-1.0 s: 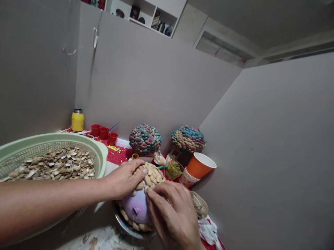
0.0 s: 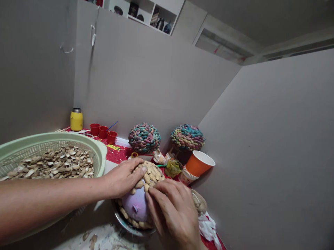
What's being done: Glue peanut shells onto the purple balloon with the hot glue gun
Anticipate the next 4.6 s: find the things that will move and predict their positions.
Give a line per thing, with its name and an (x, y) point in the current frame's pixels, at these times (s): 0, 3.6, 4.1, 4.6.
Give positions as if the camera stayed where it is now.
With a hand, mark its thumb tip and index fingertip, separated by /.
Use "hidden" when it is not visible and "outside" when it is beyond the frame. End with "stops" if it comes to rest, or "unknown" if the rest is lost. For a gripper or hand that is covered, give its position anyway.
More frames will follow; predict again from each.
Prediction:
right hand: (153, 194)/(149, 192) (223, 225)/(203, 221) (213, 215)/(197, 224) (222, 216)/(210, 221)

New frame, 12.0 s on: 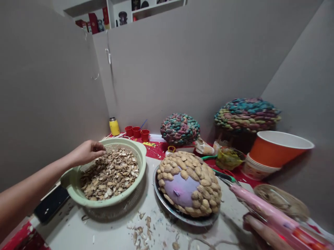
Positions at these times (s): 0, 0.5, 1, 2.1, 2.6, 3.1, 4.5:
left hand: (108, 154)/(106, 154) (112, 162)/(115, 155) outside/(228, 222) outside/(222, 225) outside/(228, 226) outside/(230, 233) outside

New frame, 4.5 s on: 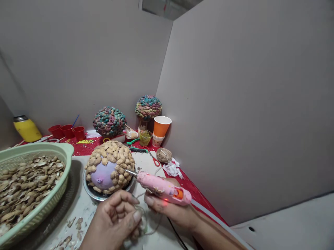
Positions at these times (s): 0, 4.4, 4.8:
pink hot glue gun: (163, 190) (164, 188) (161, 204)
peanut shell half: hidden (101, 205) (134, 211)
left hand: (143, 212)/(137, 211) (93, 212)/(101, 217) (122, 222)/(132, 221)
right hand: (146, 199)/(159, 205) (145, 196)/(145, 209) (140, 220)/(142, 216)

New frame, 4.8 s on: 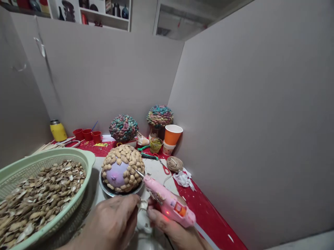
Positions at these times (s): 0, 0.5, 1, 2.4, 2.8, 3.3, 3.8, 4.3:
pink hot glue gun: (168, 201) (165, 196) (160, 210) (167, 199) (163, 200) (164, 198) (163, 200) (163, 201)
peanut shell half: (144, 205) (146, 202) hidden (144, 208) (145, 210) (147, 214) (145, 210) (146, 211)
left hand: (133, 213)/(142, 213) (147, 210)/(144, 208) (149, 217)/(145, 210) (142, 209)/(139, 205) (144, 212)/(141, 201) (149, 213)/(142, 208) (146, 211)/(140, 207) (145, 215)/(138, 209)
right hand: (149, 210)/(150, 211) (145, 202)/(152, 208) (144, 217)/(157, 221) (151, 207)/(151, 213) (146, 208)/(153, 214) (152, 209)/(148, 223) (148, 209)/(147, 213) (145, 212)/(152, 216)

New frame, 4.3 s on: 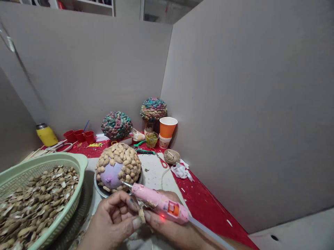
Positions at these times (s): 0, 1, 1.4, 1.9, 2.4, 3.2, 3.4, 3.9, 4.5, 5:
pink hot glue gun: (159, 203) (157, 216) (156, 217) (156, 216) (156, 216) (156, 214) (156, 214) (156, 215) stops
peanut shell half: (141, 215) (115, 196) (116, 196) (116, 197) (116, 198) (116, 198) (116, 197) (115, 196) (114, 194) (113, 193)
left hand: (141, 220)/(134, 213) (111, 197)/(99, 197) (113, 198)/(100, 199) (113, 198)/(102, 198) (115, 199)/(104, 198) (114, 199)/(104, 199) (114, 199)/(104, 198) (112, 197)/(102, 198) (110, 196)/(99, 198) (110, 194)/(99, 196)
right hand: (140, 219)/(149, 219) (146, 235)/(155, 225) (145, 233)/(157, 224) (144, 228)/(157, 223) (144, 227)/(158, 222) (142, 223)/(157, 222) (141, 222)/(158, 223) (143, 224)/(155, 224) (142, 225)/(157, 224) (140, 224)/(155, 225)

